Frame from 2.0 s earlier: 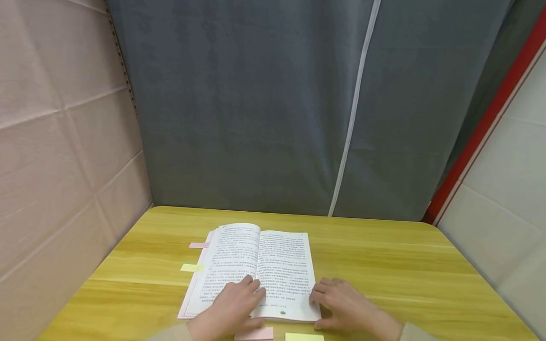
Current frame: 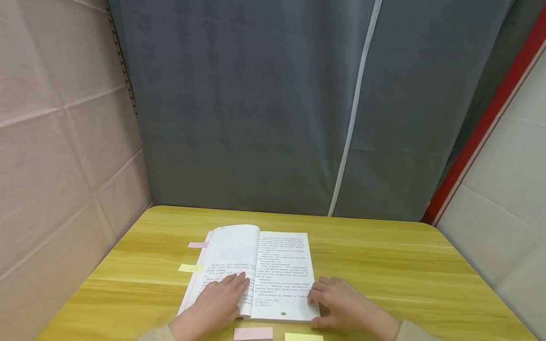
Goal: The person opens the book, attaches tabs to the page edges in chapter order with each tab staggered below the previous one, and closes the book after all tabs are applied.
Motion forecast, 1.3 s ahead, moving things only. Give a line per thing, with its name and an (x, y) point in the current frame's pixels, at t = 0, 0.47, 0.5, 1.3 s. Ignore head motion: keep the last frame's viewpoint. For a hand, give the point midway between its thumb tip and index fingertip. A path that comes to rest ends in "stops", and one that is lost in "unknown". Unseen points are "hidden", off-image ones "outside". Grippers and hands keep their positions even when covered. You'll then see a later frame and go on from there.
left hand: (240, 296) (226, 304) (225, 305) (221, 307)
right hand: (311, 318) (295, 284) (293, 281) (251, 251)

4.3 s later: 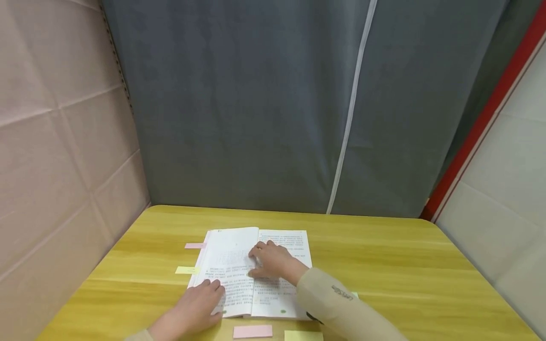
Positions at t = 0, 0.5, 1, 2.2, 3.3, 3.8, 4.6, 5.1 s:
right hand: (248, 269) (248, 270) (248, 276) (246, 288) (244, 300) (243, 309) (243, 306) (270, 298)

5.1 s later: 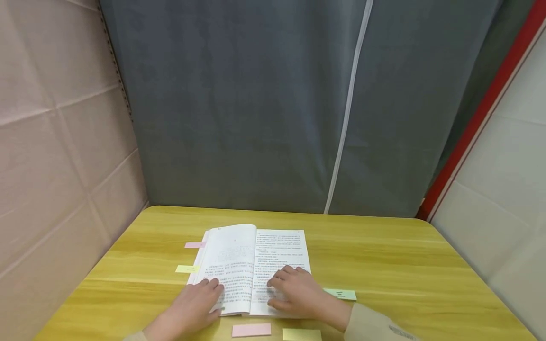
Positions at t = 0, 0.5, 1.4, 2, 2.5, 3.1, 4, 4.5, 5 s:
green sticky note pad: (340, 295) (340, 295) (340, 295) (340, 295) (336, 293) (338, 293) (336, 293) (325, 288) (303, 290)
green sticky tab with writing: (340, 294) (340, 294) (340, 294) (340, 294) (336, 293) (338, 293) (336, 293) (326, 287) (304, 289)
left hand: (219, 306) (246, 302) (296, 306) (312, 302) (318, 300) (323, 301) (323, 297) (311, 292) (289, 295)
right hand: (268, 297) (295, 294) (335, 292) (345, 294) (344, 294) (345, 296) (343, 295) (336, 289) (318, 293)

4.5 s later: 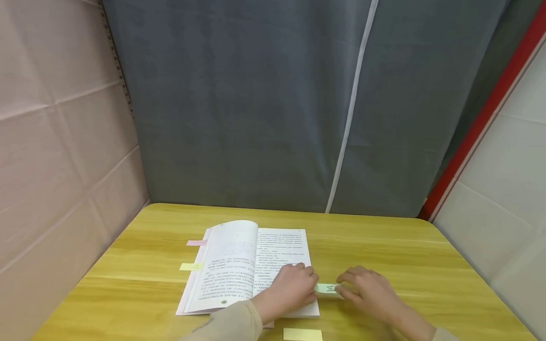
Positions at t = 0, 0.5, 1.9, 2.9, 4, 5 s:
green sticky note pad: (328, 289) (307, 291) (286, 300) (286, 305) (324, 311) (353, 331)
green sticky tab with writing: (328, 288) (307, 290) (286, 300) (287, 303) (338, 271) (355, 264)
left hand: (313, 292) (290, 295) (267, 307) (269, 306) (303, 314) (334, 328)
right hand: (338, 290) (319, 293) (299, 303) (303, 308) (354, 280) (373, 275)

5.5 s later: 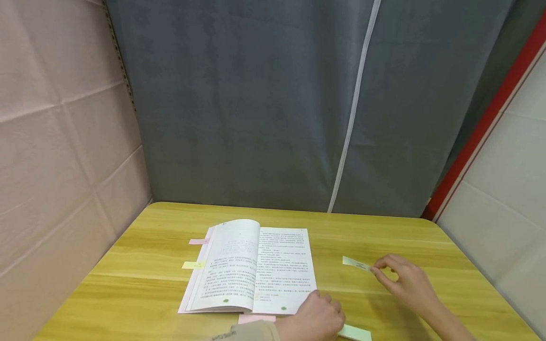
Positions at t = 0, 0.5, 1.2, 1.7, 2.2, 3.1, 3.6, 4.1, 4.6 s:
green sticky tab with writing: (357, 264) (356, 264) (339, 274) (323, 281) stops
left hand: (335, 329) (333, 331) (296, 297) (289, 295) (299, 297) (315, 305) (317, 306) (316, 308) (302, 308)
right hand: (375, 275) (374, 274) (355, 277) (337, 281) (338, 281) (337, 281) (338, 282) (338, 284) (337, 277)

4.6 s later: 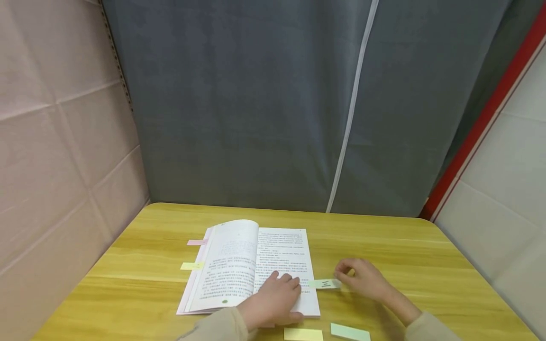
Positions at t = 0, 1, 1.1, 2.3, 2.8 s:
paperback book: (253, 269) (253, 269) (253, 269) (257, 266) (266, 264)
left hand: (301, 308) (232, 299) (227, 299) (226, 275) (250, 272)
right hand: (335, 277) (307, 297) (307, 299) (307, 307) (308, 307)

